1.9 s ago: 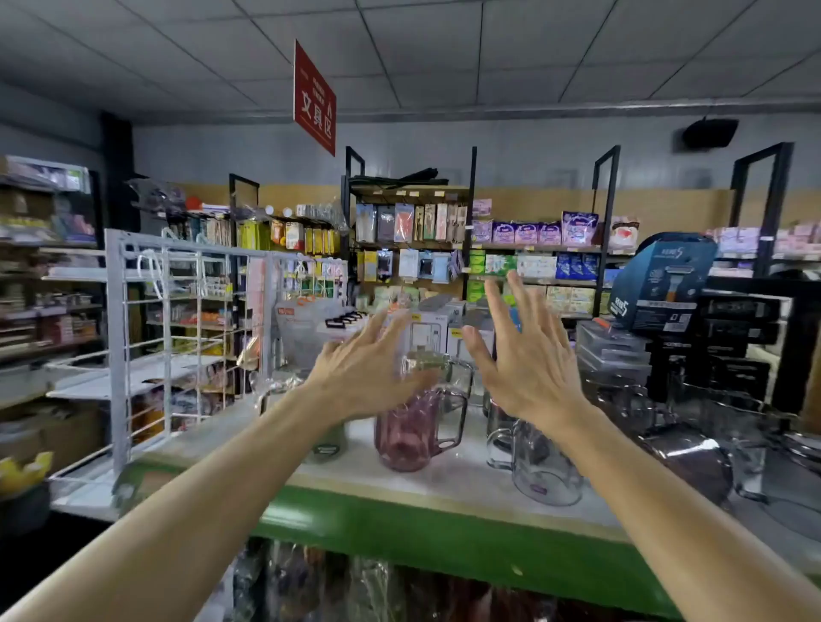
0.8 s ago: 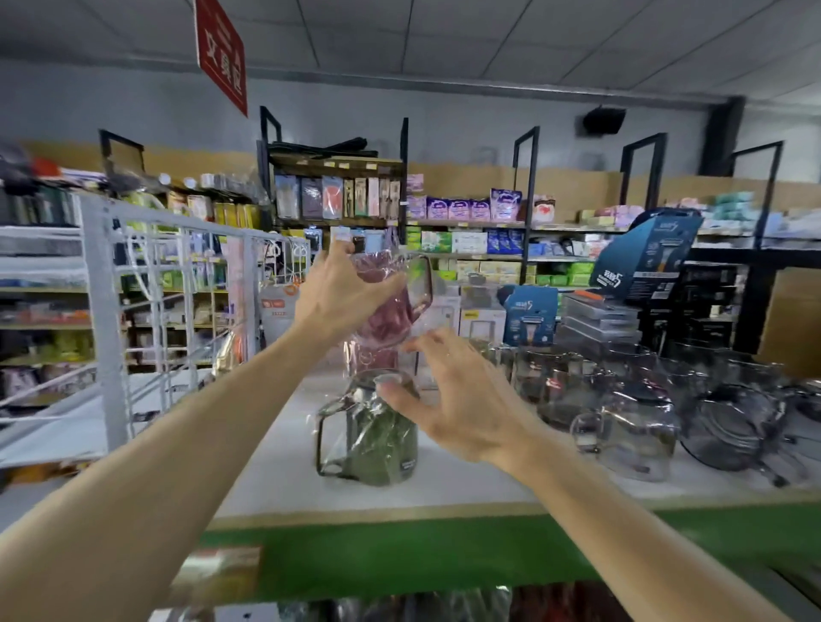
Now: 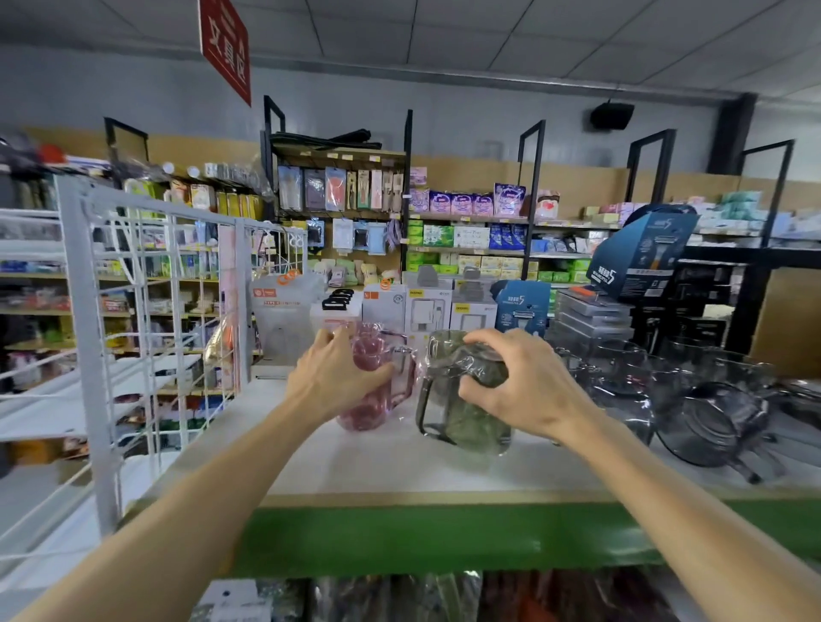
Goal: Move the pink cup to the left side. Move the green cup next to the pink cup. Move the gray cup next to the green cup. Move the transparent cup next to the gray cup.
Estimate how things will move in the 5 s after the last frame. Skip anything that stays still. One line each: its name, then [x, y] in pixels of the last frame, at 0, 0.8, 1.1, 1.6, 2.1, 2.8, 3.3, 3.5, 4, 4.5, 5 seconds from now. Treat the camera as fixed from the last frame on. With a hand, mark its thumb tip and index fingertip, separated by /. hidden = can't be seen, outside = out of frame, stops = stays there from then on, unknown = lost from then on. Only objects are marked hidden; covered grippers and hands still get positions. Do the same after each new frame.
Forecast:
green cup in plastic wrap: [467, 395] [474, 373] [469, 403] [471, 418] [468, 404] stops
transparent glass cup: [622, 413] [622, 413] [622, 413] [622, 413] [629, 427] [799, 327] [820, 408] [806, 419] outside stops
gray glass cup: [802, 417] [802, 417] [802, 417] [802, 417] [802, 417] [812, 418] outside outside outside [784, 349] [601, 409]
left hand: [400, 366]/[354, 331] [493, 348]/[456, 303] [521, 396]/[498, 343] [552, 377]/[523, 320] [678, 440]/[640, 381] outside/[792, 276] outside/[813, 371] outside/[800, 374] outside outside/[808, 289] [679, 412]/[641, 377]
right hand: [456, 381]/[462, 343] [513, 351]/[532, 295] [521, 383]/[504, 351] [571, 361]/[553, 340] [737, 366]/[717, 346] [806, 401]/[794, 372] outside outside outside outside [662, 375]/[643, 371]

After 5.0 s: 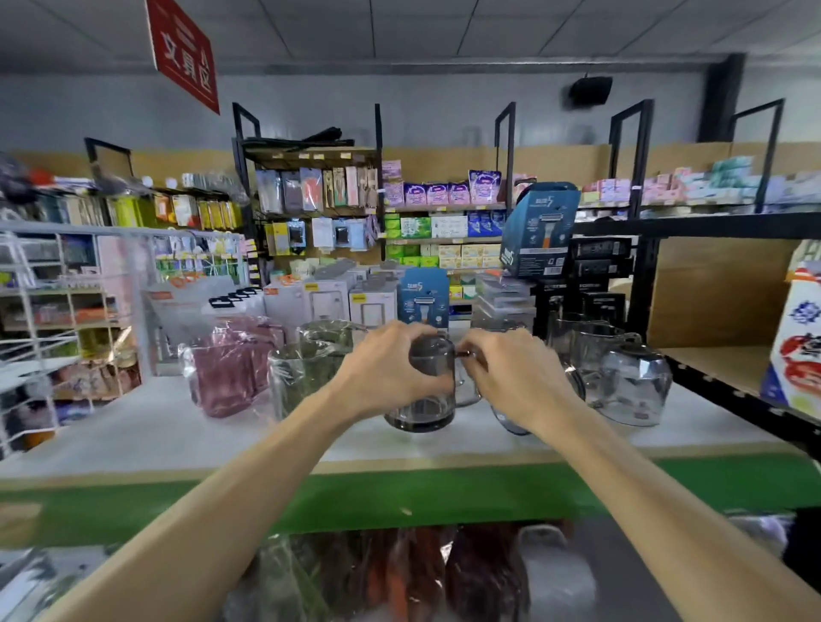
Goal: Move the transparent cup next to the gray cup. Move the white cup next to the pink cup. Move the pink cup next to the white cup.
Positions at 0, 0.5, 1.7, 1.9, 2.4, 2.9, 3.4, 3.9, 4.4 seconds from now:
transparent glass cup: [634, 385] [634, 385] [634, 385] [634, 385] [637, 386] [637, 354] [661, 364] [642, 381] [644, 382]
gray glass cup: [545, 398] [545, 398] [549, 385] [538, 395] [529, 393] stops
left hand: [458, 382]/[447, 352] [457, 393]/[435, 345] [575, 384]/[555, 340] [577, 366]/[558, 339] [595, 324]/[557, 303] [631, 326]/[588, 302] [701, 361]/[651, 319] [685, 380]/[644, 330] [668, 487]/[649, 391]
right hand: [466, 349]/[458, 347] [461, 367]/[456, 365] [582, 388]/[576, 375] [575, 373]/[574, 357] [617, 358]/[606, 340] [644, 331]/[649, 323] [691, 332]/[683, 302] [680, 362]/[661, 343] [679, 462]/[666, 424]

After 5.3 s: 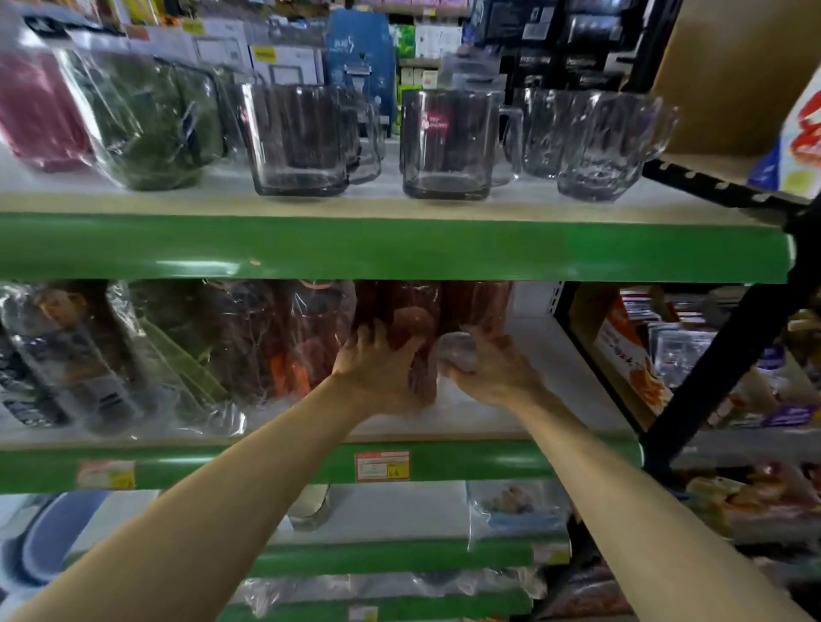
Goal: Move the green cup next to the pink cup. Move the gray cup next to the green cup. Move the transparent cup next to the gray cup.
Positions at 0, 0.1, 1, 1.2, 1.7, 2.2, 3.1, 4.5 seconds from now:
pink cup in plastic wrap: [404, 372] [401, 375] outside outside outside outside outside outside
white plastic cup: [457, 365] [456, 366] [267, 373] [19, 245] outside outside outside outside
left hand: [430, 398]/[424, 330] [426, 399]/[424, 337] [28, 508]/[65, 271] outside outside outside outside outside
right hand: [431, 361]/[458, 330] [425, 374]/[456, 327] [159, 383]/[311, 239] outside/[75, 39] outside outside outside [16, 41]/[81, 45]

